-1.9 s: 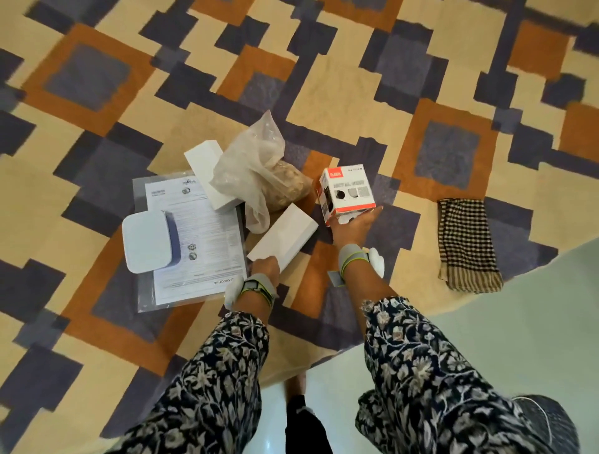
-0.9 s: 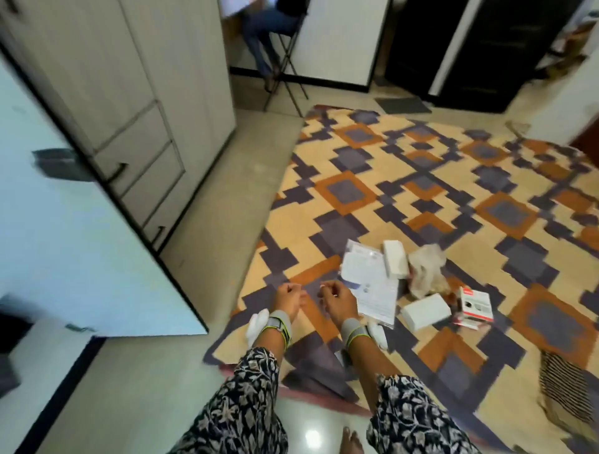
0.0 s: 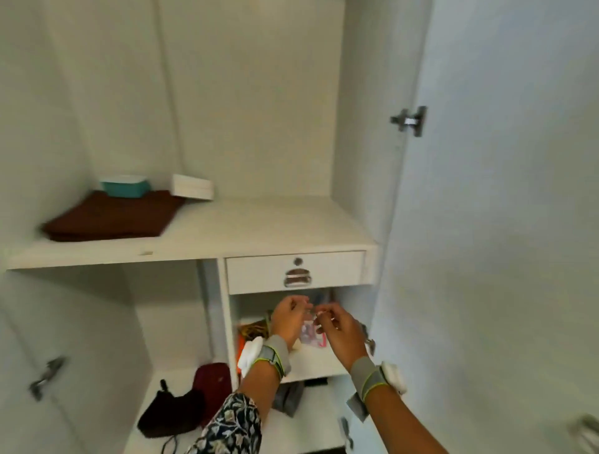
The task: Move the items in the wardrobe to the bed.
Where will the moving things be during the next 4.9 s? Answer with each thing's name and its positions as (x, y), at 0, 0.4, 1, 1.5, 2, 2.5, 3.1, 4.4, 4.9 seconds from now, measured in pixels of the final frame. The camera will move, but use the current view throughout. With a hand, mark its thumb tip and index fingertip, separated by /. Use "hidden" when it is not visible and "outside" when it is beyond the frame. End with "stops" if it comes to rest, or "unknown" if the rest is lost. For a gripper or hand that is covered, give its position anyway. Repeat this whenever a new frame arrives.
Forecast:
teal container with pale lid: (125, 186) (125, 186) (125, 186) (125, 186) (141, 177) (149, 177) (143, 182) (348, 385) outside
flat white box with small logo: (192, 187) (192, 187) (192, 187) (192, 187) (192, 185) (193, 182) (192, 178) (436, 416) hidden
left hand: (302, 304)/(309, 302) (174, 235)/(178, 232) (138, 197)/(127, 201) (134, 175)/(115, 193) (149, 181)/(128, 180) (153, 181)/(137, 178) (144, 184)/(132, 190) (338, 390)/(336, 374) outside
right hand: (323, 319)/(315, 316) (222, 241)/(216, 239) (185, 200)/(193, 203) (181, 186)/(200, 196) (176, 183)/(204, 193) (175, 182)/(192, 186) (176, 178)/(192, 183) (397, 419)/(447, 434) unknown

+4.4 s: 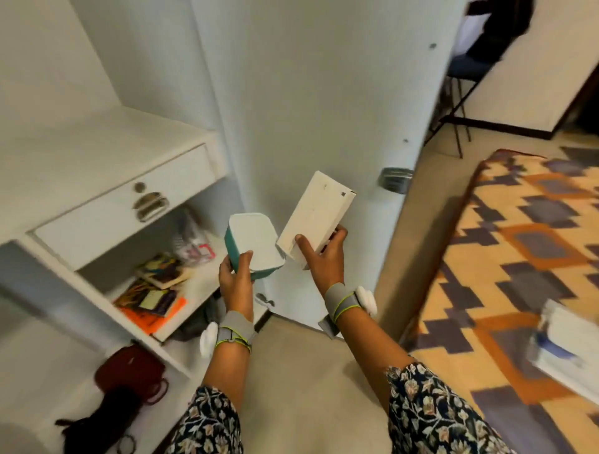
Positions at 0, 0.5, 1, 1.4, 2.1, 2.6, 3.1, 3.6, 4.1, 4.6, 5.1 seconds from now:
teal container with pale lid: (254, 245) (479, 285) outside outside outside outside outside outside outside hidden hidden
flat white box with small logo: (316, 217) (558, 292) outside outside outside outside outside outside outside hidden hidden
left hand: (250, 253)/(240, 247) (491, 293)/(480, 287) outside outside outside outside outside outside outside (415, 308)/(415, 302) (170, 307)/(179, 300)
right hand: (297, 236)/(326, 222) (572, 316)/(594, 315) outside outside outside outside outside outside outside (463, 290)/(469, 296) (236, 259)/(235, 266)

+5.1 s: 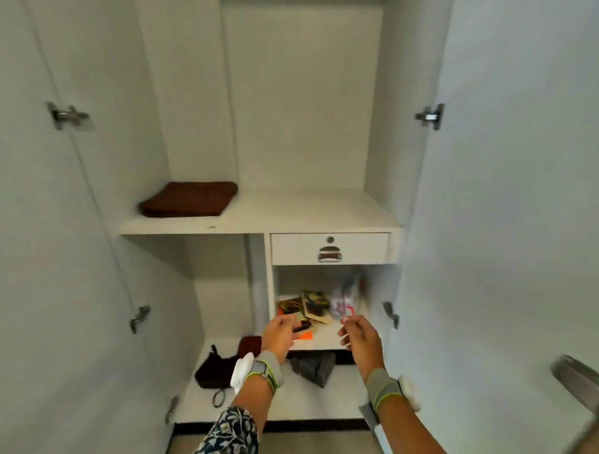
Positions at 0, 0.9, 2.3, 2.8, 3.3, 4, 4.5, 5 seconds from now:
folded brown cloth: (190, 198) (190, 198) (194, 202) (194, 198) (192, 196) (237, 226) (334, 331) outside
left hand: (287, 315)/(294, 316) (174, 201)/(160, 204) (169, 195)/(149, 193) (164, 191)/(154, 186) (158, 189)/(146, 184) (199, 216)/(189, 211) (293, 300)/(280, 289) outside
right hand: (342, 321)/(337, 324) (229, 199)/(227, 201) (213, 191)/(227, 186) (216, 188)/(224, 180) (217, 184)/(226, 173) (267, 219)/(281, 202) (379, 345)/(407, 328) outside

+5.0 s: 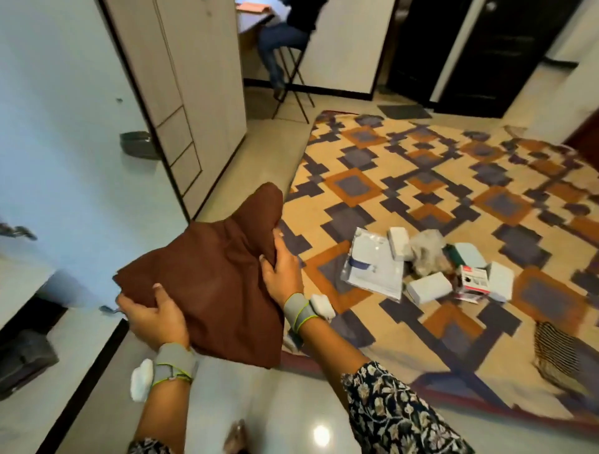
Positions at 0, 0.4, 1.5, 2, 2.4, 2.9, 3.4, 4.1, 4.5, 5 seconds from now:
folded brown cloth: (215, 283) (293, 258) (313, 230) (319, 240) (312, 237) (312, 237) (312, 237) hidden hidden hidden
left hand: (159, 284)/(135, 281) (253, 234)/(238, 235) (286, 230)/(277, 228) (303, 247)/(298, 247) (304, 239)/(306, 243) (244, 238)/(247, 240) (93, 326)/(102, 321) outside outside outside
right hand: (266, 255)/(277, 227) (328, 236)/(339, 221) (338, 223)/(345, 220) (338, 244)/(340, 243) (321, 235)/(318, 235) (263, 231)/(261, 235) (134, 289)/(129, 294) outside outside outside

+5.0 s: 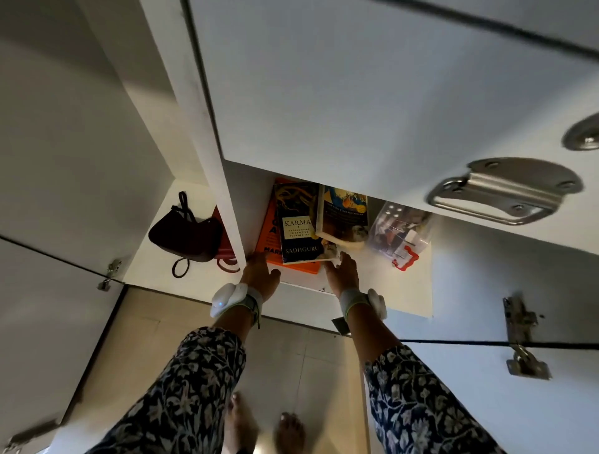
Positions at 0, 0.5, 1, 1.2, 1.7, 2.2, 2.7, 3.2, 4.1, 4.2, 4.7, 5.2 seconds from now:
yellow and blue Inner Engineering book: (343, 214) (343, 214) (343, 214) (343, 214) (342, 207) (315, 220) (312, 235) (310, 272) outside outside outside hidden
black Karma book stacked with orange book: (297, 226) (289, 221) (297, 228) (299, 230) (298, 231) (283, 233) (280, 243) (275, 281) outside outside hidden hidden
left hand: (274, 269)/(266, 251) (273, 272)/(259, 252) (295, 288)/(282, 262) (297, 281)/(284, 247) (283, 285)/(289, 247) (280, 265)/(279, 255) (284, 265)/(274, 267) (291, 293)/(274, 303) outside/(278, 453) outside outside unknown
right hand: (324, 259)/(338, 253) (307, 256)/(320, 257) (320, 259)/(328, 263) (330, 247)/(337, 254) (346, 234)/(345, 239) (325, 257)/(337, 249) (324, 259)/(326, 269) (322, 298)/(334, 305) outside outside outside unknown

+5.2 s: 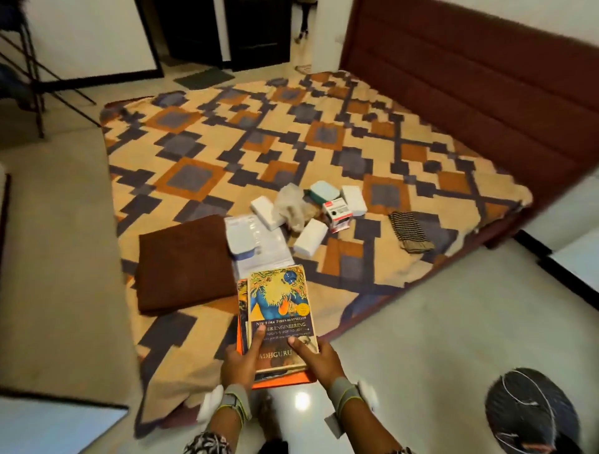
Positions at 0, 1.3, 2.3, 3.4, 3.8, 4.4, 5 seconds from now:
yellow and blue Inner Engineering book: (281, 318) (397, 175) (389, 185) hidden hidden hidden hidden
black Karma book stacked with orange book: (243, 323) (386, 163) (381, 172) (388, 194) hidden hidden hidden
left hand: (265, 320)/(258, 337) (392, 187)/(384, 189) (374, 204)/(368, 206) (184, 335)/(191, 332) outside outside outside
right hand: (290, 337)/(296, 343) (402, 185)/(402, 191) (389, 199)/(396, 202) (211, 306)/(217, 311) outside outside outside

